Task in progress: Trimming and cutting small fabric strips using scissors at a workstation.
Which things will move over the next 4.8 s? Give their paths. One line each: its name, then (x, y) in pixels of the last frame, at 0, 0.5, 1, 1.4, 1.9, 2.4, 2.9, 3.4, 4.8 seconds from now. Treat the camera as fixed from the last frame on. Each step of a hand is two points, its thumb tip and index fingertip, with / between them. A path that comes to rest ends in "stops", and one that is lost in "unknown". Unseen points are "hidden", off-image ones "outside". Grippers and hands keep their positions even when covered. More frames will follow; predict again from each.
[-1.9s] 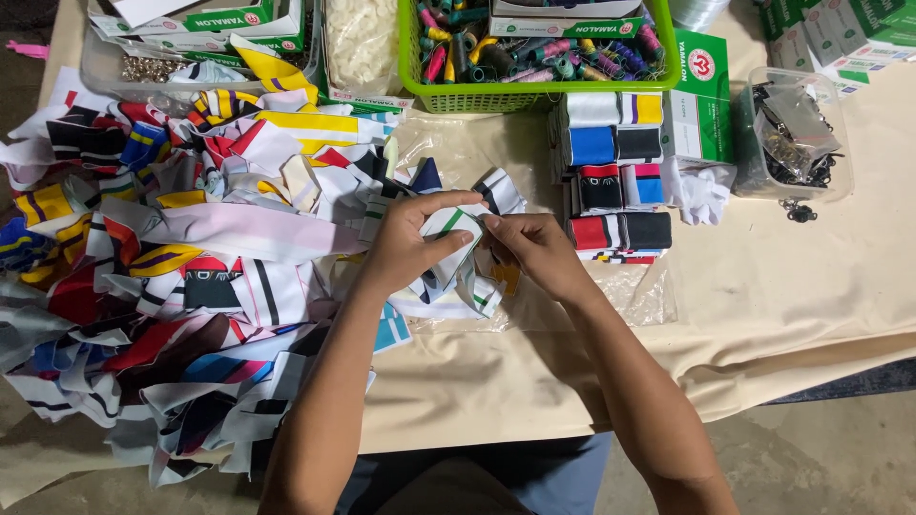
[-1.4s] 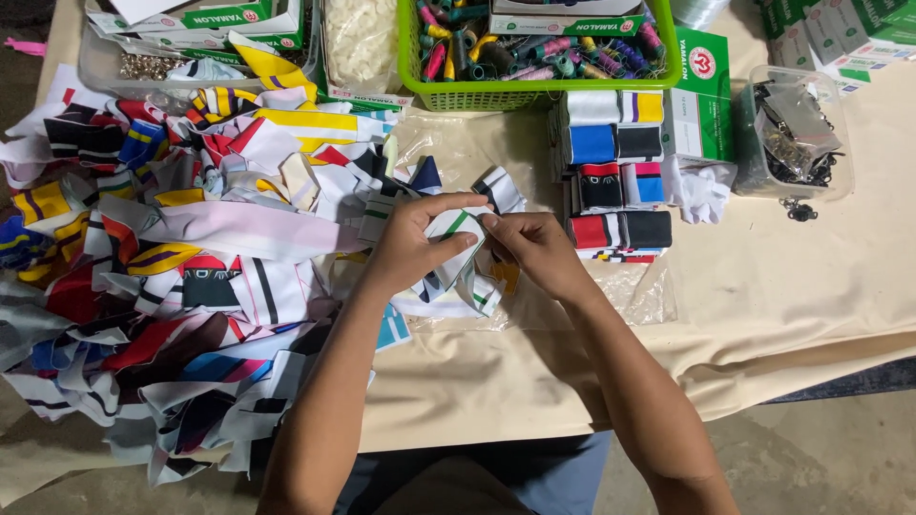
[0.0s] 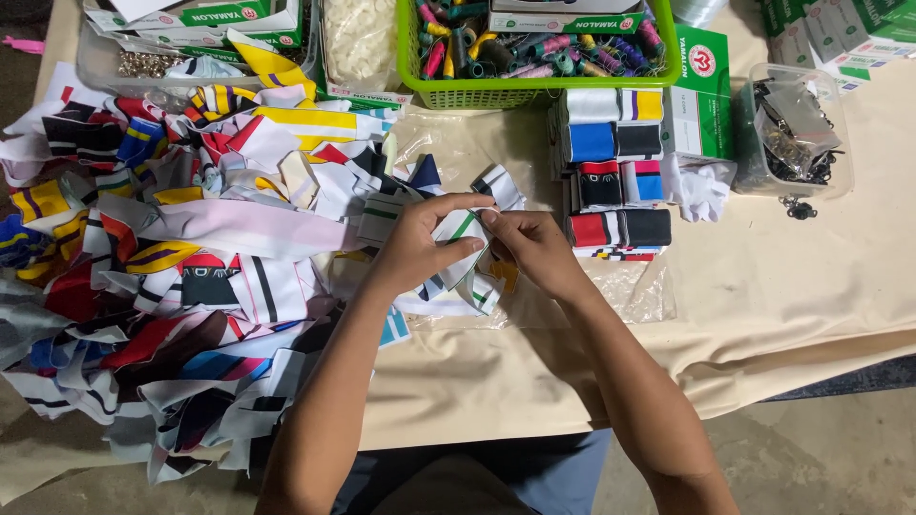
white fabric strip with green stripe: (458, 230) (459, 231) (461, 231) (461, 232) (462, 234) (455, 234) (460, 236) (481, 221) (464, 206)
small dark thread snips: hidden hidden hidden hidden hidden hidden (494, 223) (541, 187) (524, 203)
left hand: (483, 243)/(492, 200) (484, 245)/(493, 201) (488, 248)/(495, 201) (486, 250)/(496, 201) (487, 252)/(495, 200) (478, 250)/(476, 167) (465, 252)/(488, 168) (487, 212)/(467, 237) (479, 215)/(451, 186)
right hand: (485, 211)/(498, 258) (482, 213)/(497, 257) (482, 211)/(497, 258) (483, 210)/(502, 259) (483, 213)/(500, 259) (521, 182)/(509, 218) (462, 237)/(484, 257) (504, 196)/(512, 212) (484, 212)/(484, 214)

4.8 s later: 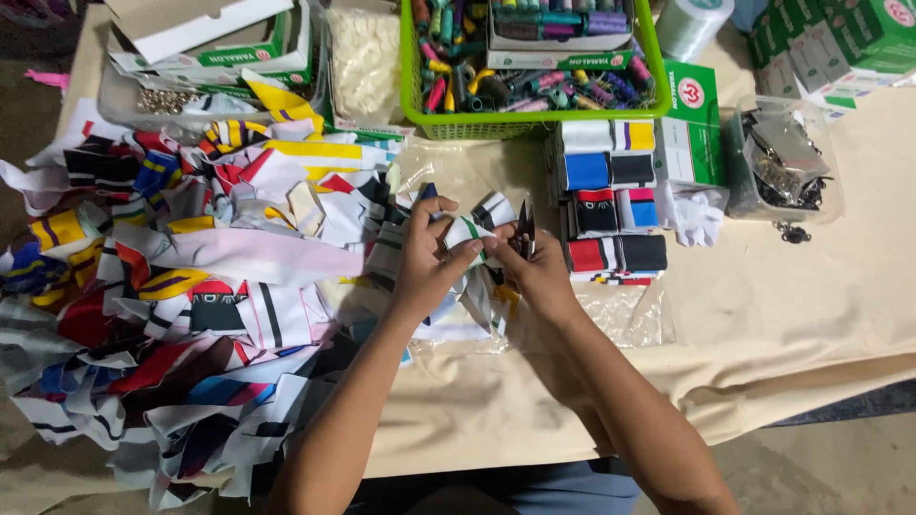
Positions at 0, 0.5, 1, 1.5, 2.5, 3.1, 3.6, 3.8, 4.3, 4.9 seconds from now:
white fabric strip with green stripe: (468, 233) (486, 239) (498, 201) (513, 234) (511, 209) (462, 233) (446, 214) (432, 208) (441, 211) (448, 218)
small dark thread snips: (525, 230) (538, 239) (589, 211) (570, 219) (570, 215) (520, 239) (528, 218) (513, 227) (475, 249) (492, 244)
left hand: (482, 242)/(455, 215) (485, 236)/(468, 301) (456, 218)/(472, 227) (496, 249)/(522, 288) (477, 187)/(500, 275) (460, 227)/(462, 250) (462, 231)/(451, 217) (449, 225)/(440, 201) (462, 235)/(446, 209) (480, 241)/(454, 222)
right hand: (487, 239)/(487, 241) (495, 227)/(496, 227) (573, 208)/(567, 193) (554, 229)/(529, 226) (545, 222)/(533, 219) (479, 247)/(484, 249) (541, 217)/(506, 226) (505, 236)/(478, 269) (486, 243)/(460, 273) (502, 242)/(479, 264)

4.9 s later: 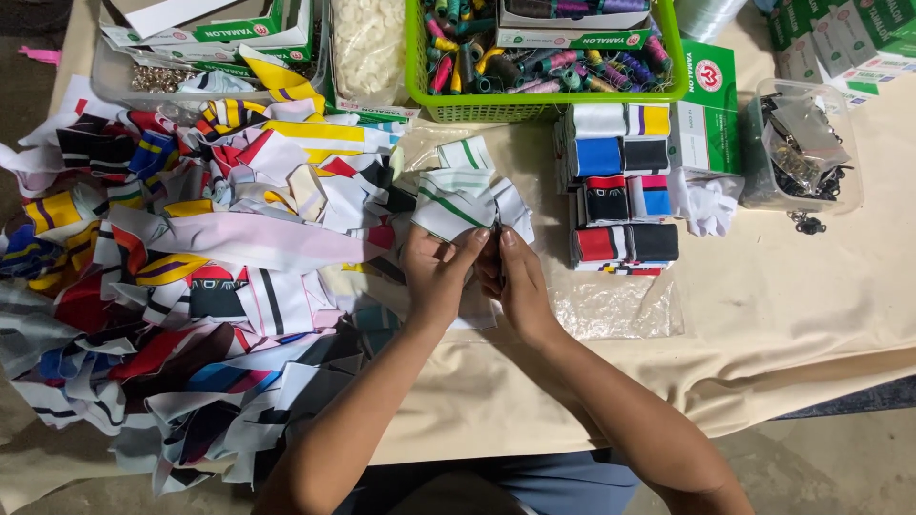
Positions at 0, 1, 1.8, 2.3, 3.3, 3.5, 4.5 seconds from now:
white fabric strip with green stripe: (452, 207) (455, 213) (453, 212) (441, 204) (462, 215) (465, 214) (472, 222)
small dark thread snips: (498, 235) (502, 240) (502, 239) (546, 225) (524, 231) (527, 228) (524, 250)
left hand: (486, 232)/(459, 212) (499, 237)/(472, 219) (492, 233)/(471, 227) (474, 218)/(451, 206) (481, 232)/(475, 223) (481, 232)/(477, 225) (496, 260)/(488, 259)
right hand: (509, 233)/(484, 255) (514, 237)/(487, 270) (515, 229)/(483, 256) (534, 219)/(518, 229) (485, 240)/(484, 243) (485, 240)/(485, 242) (500, 262)/(498, 256)

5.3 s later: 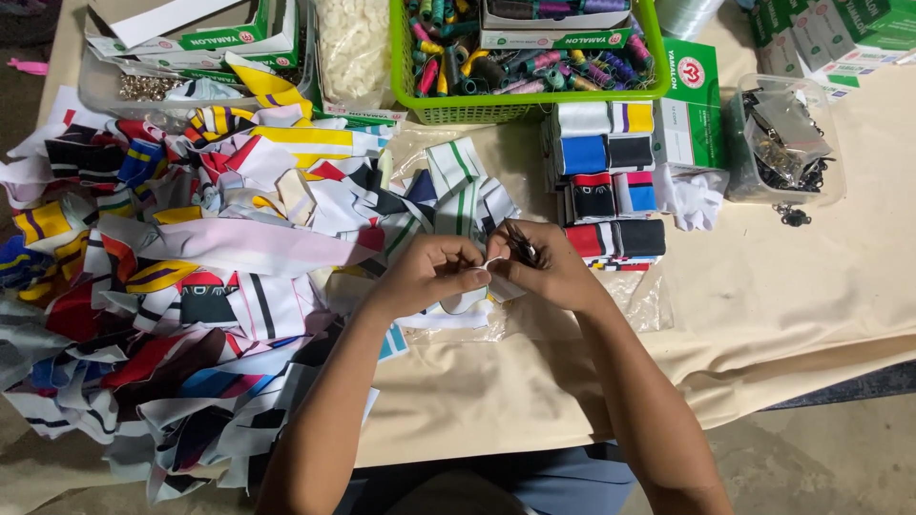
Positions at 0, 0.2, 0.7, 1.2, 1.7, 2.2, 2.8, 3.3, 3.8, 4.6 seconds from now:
white fabric strip with green stripe: (462, 229) (464, 229) (457, 236) (454, 236) (447, 242) (454, 242) (466, 253) (464, 253) (471, 262) (467, 275)
small dark thread snips: (521, 246) (519, 235) (488, 228) (488, 223) (479, 229) (487, 227) (485, 230) (485, 228) (521, 261) (507, 247)
left hand: (490, 276)/(485, 278) (483, 266)/(484, 271) (460, 224)/(458, 221) (450, 228)/(447, 226) (435, 230)/(442, 206) (451, 232)/(459, 201) (473, 249)/(477, 206) (471, 253)/(476, 205) (479, 280)/(490, 223) (491, 289)/(492, 218)
right hand: (492, 265)/(493, 261) (489, 257)/(490, 252) (510, 214)/(491, 256) (503, 214)/(484, 247) (491, 217)/(475, 250) (497, 222)/(484, 246) (483, 234)/(482, 265) (482, 231)/(483, 273) (484, 293)/(473, 227) (476, 263)/(474, 259)

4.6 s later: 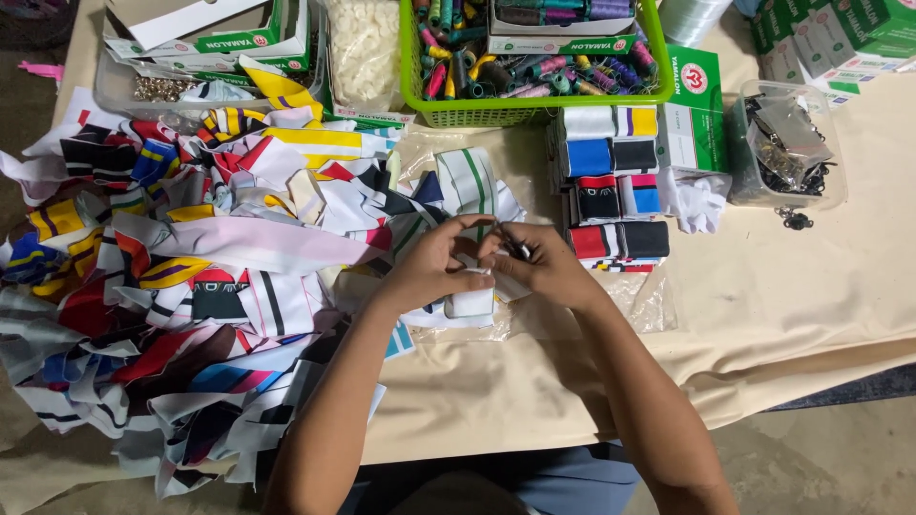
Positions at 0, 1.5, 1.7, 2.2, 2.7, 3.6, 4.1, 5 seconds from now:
white fabric strip with green stripe: (472, 272) (486, 247) (470, 249) (478, 226) (474, 227) (470, 229) (463, 217) (427, 192)
small dark thread snips: (512, 245) (540, 232) (500, 235) (540, 213) (531, 224) (531, 221) (533, 211) (472, 234)
left hand: (496, 285)/(497, 216) (470, 241)/(476, 211) (482, 243)/(494, 221) (466, 222)/(459, 248) (481, 227)/(472, 223) (483, 227)/(483, 222) (474, 226)/(468, 209) (454, 211)/(430, 182)
right hand: (481, 260)/(479, 256) (502, 249)/(491, 221) (467, 268)/(462, 247) (498, 219)/(499, 219) (494, 223)/(494, 228) (492, 222)/(494, 222) (517, 208)/(497, 215) (484, 226)/(472, 240)

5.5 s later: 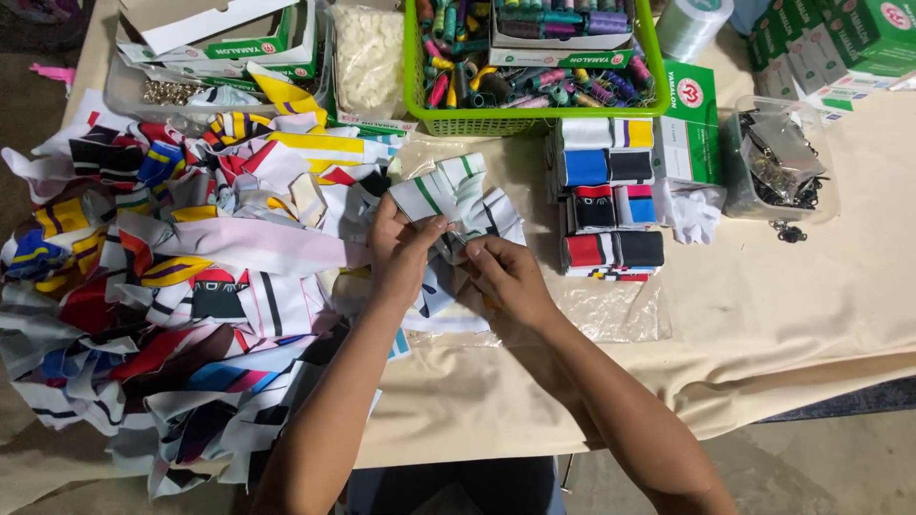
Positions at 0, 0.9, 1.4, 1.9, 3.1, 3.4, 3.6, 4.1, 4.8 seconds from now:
white fabric strip with green stripe: (428, 197) (444, 216) (447, 214) (445, 213) (432, 201) (464, 217) (430, 201) (473, 229) (482, 226)
small dark thread snips: (461, 249) (476, 239) (477, 238) (476, 236) (525, 211) (514, 239) (518, 240) (531, 229) (539, 228)
left hand: (449, 216)/(425, 186) (461, 224)/(445, 208) (465, 228)/(452, 212) (464, 228)/(451, 216) (451, 224)/(436, 195) (486, 265)/(470, 205) (434, 197)/(391, 148) (468, 244)/(478, 286) (485, 236)/(496, 285)
right hand: (470, 236)/(462, 263) (483, 230)/(479, 275) (486, 230)/(485, 274) (483, 228)/(480, 271) (523, 213)/(501, 216) (478, 240)/(480, 241) (479, 250)/(482, 246) (492, 234)/(494, 233) (504, 223)/(495, 220)

